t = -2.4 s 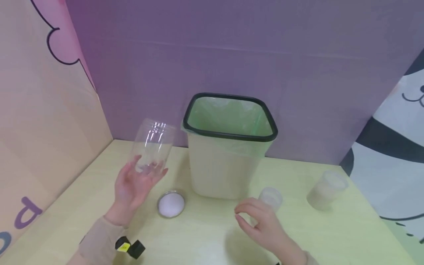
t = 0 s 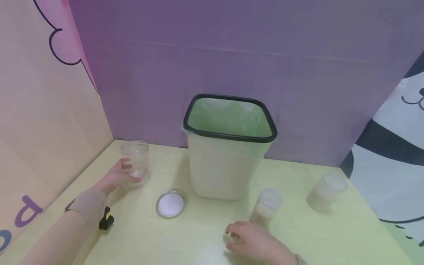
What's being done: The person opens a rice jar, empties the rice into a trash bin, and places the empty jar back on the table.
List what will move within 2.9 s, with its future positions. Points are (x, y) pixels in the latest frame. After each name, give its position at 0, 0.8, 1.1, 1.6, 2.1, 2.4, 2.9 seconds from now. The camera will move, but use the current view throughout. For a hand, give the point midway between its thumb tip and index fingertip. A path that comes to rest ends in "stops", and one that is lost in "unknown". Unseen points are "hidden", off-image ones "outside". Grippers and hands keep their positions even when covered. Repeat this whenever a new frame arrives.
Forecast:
left hand: (136, 169) (134, 173) (133, 172) (121, 166) (127, 156) (149, 160) (169, 162)
right hand: (227, 241) (226, 241) (227, 241) (228, 238) (230, 235) (235, 230) (273, 207)

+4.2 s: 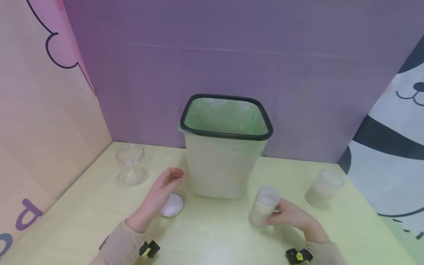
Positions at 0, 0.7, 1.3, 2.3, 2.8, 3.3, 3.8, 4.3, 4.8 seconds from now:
small clear rice jar: (264, 207) (263, 201) (246, 206) (236, 217) (234, 220) (232, 218) stops
small translucent jar lid: (268, 195) (265, 188) (241, 196) (226, 206) (224, 209) (220, 207) stops
left hand: (183, 175) (189, 175) (213, 181) (231, 206) (230, 206) (225, 207) stops
right hand: (264, 211) (260, 206) (245, 213) (235, 223) (231, 228) stops

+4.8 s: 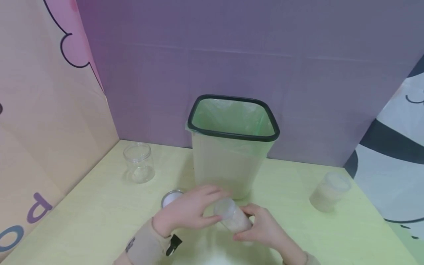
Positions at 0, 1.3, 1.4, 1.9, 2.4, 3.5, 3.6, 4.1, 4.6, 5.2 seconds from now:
small clear rice jar: (235, 219) (235, 218) (235, 219) (235, 220) (234, 222) (232, 223) (233, 223) (233, 223) (236, 220) (244, 209)
small translucent jar lid: (224, 208) (223, 207) (224, 207) (223, 209) (221, 212) (220, 214) (220, 213) (220, 210) (221, 198) (219, 193)
left hand: (228, 205) (229, 207) (230, 205) (227, 212) (228, 211) (226, 214) (226, 213) (225, 211) (223, 198) (219, 189)
right hand: (234, 226) (234, 225) (234, 225) (234, 226) (233, 230) (231, 232) (231, 232) (231, 231) (234, 225) (242, 218)

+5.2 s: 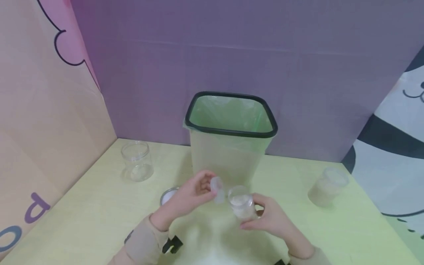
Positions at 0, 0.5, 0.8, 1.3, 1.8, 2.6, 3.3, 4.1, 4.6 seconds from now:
small clear rice jar: (243, 205) (266, 193) (270, 191) (272, 190) (272, 190) (271, 190) (271, 192) stops
small translucent jar lid: (217, 190) (222, 203) (223, 211) (226, 219) (228, 222) (234, 220) stops
left hand: (218, 186) (225, 200) (226, 212) (229, 218) (232, 220) (233, 219) (236, 207) (193, 149) (203, 129)
right hand: (241, 214) (262, 199) (267, 196) (268, 194) (268, 194) (268, 194) stops

